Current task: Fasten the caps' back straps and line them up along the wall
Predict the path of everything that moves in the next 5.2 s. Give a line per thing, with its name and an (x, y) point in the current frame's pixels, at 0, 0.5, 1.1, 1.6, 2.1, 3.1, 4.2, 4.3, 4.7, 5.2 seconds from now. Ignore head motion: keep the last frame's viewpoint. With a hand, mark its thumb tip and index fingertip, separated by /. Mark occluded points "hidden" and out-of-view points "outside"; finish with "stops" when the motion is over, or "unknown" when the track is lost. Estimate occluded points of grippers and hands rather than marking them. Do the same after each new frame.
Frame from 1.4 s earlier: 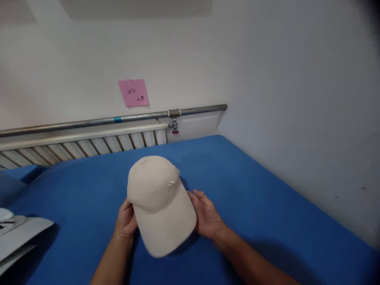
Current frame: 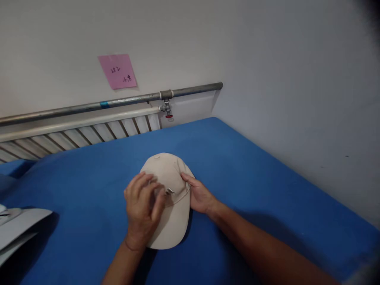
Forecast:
beige cap: (168, 196) (168, 196) (168, 195) (168, 195) (169, 194) (169, 194) (176, 190) (183, 190) (209, 167) (189, 162)
left hand: (159, 189)/(158, 183) (168, 189)/(164, 186) (165, 188)/(164, 186) (166, 187)/(163, 186) (166, 189)/(165, 186) (164, 189)/(164, 188) (168, 193)/(165, 182) (174, 199)/(171, 181) (200, 232)/(186, 182) (176, 193)/(174, 182)
right hand: (179, 173)/(170, 175) (179, 173)/(169, 174) (179, 173)/(169, 175) (178, 174)/(170, 174) (179, 173)/(171, 173) (179, 174)/(171, 172) (198, 159)/(179, 162) (206, 155)/(185, 158) (208, 175)/(193, 162) (178, 199)/(171, 177)

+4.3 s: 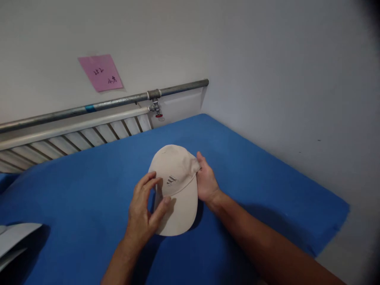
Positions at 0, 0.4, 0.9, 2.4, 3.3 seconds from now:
beige cap: (175, 187) (196, 162) (180, 159) (159, 170) (148, 184)
left hand: (166, 197)/(162, 180) (192, 225)/(176, 179) (169, 191)/(166, 180) (153, 183)/(151, 179) (136, 184)/(132, 179)
right hand: (195, 151)/(175, 156) (195, 170)/(181, 159) (169, 196)/(161, 175) (174, 180)/(172, 177) (170, 188)/(163, 180)

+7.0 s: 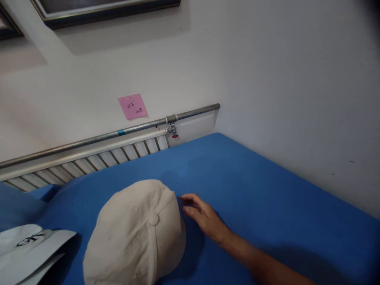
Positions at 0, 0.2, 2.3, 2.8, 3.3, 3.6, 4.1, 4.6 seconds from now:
beige cap: hidden hidden (148, 251) (155, 235) (165, 217) (169, 209) (169, 212) (162, 221)
right hand: (184, 208)/(180, 199) (184, 211)/(179, 197) (184, 221)/(190, 225) (183, 211)/(181, 218) (189, 201)/(188, 206) unknown

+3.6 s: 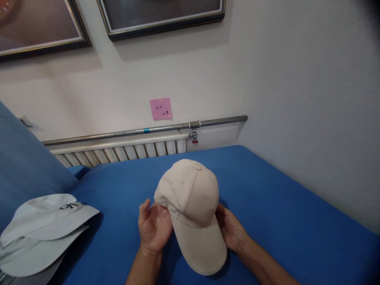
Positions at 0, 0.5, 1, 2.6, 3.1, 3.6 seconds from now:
beige cap: (191, 210) (187, 214) (180, 220) (195, 232) (198, 235) (206, 232)
left hand: (155, 197)/(162, 188) (162, 198)/(167, 188) (149, 203)/(156, 193) unknown

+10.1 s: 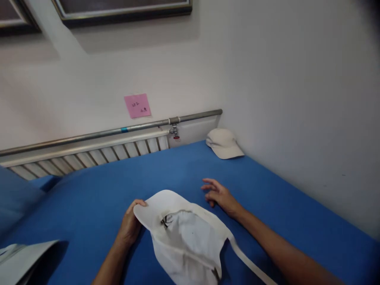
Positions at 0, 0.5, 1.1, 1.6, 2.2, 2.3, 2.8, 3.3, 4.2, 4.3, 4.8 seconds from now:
white CK cap: (184, 236) (184, 226) (184, 216) (181, 213) (177, 212) (177, 213) (178, 213) stops
left hand: (144, 204)/(142, 204) (144, 202)/(143, 190) (171, 235)/(175, 225) (171, 218)/(176, 215) (170, 217)/(171, 212) (170, 216)/(170, 210) (168, 210)/(169, 211) (168, 210)/(166, 213) (172, 214)/(169, 213) (173, 217)/(170, 214) (174, 220)/(169, 217)
right hand: (207, 195)/(203, 183) (202, 206)/(194, 195) (216, 194)/(209, 190) (244, 262)/(228, 257) (176, 208)/(179, 211) (178, 208)/(182, 211) (178, 210)/(182, 213) (177, 212)/(181, 214) (178, 217)/(177, 211) (176, 215)/(177, 211) (179, 220)/(176, 212)

